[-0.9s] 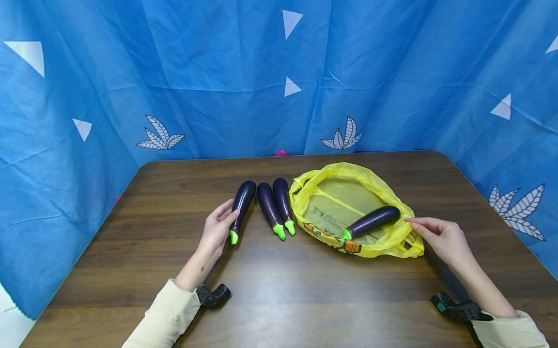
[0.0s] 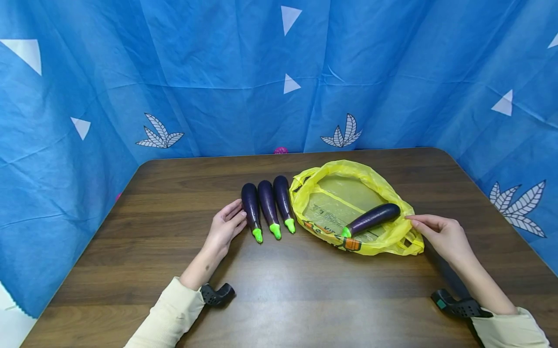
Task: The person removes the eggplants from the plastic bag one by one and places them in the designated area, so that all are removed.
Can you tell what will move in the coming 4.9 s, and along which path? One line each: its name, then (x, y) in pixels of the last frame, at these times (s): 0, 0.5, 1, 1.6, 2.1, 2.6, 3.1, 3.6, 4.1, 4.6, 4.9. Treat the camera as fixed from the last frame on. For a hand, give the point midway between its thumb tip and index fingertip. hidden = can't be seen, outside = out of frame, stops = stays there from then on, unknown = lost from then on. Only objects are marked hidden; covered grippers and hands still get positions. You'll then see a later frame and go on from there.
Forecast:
left hand: (241, 208) (239, 196) (282, 175) (339, 181) (356, 196) (363, 210) (367, 221) stops

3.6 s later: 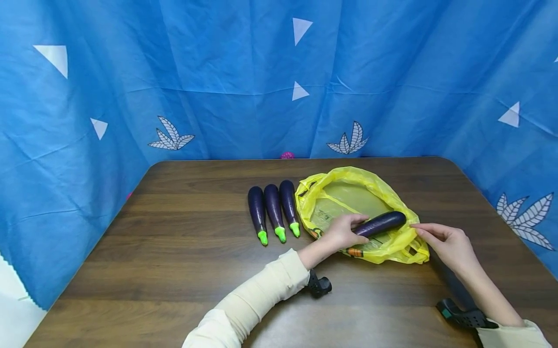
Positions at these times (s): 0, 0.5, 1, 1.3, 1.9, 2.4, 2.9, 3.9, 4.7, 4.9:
purple eggplant with green stem: (378, 225) (377, 225) (377, 225) (377, 223) (378, 217) (376, 212) (363, 205) (317, 199) (267, 196) (251, 196)
left hand: (372, 231) (372, 231) (371, 229) (370, 227) (370, 221) (367, 217) (354, 210) (307, 205) (256, 203) (240, 203)

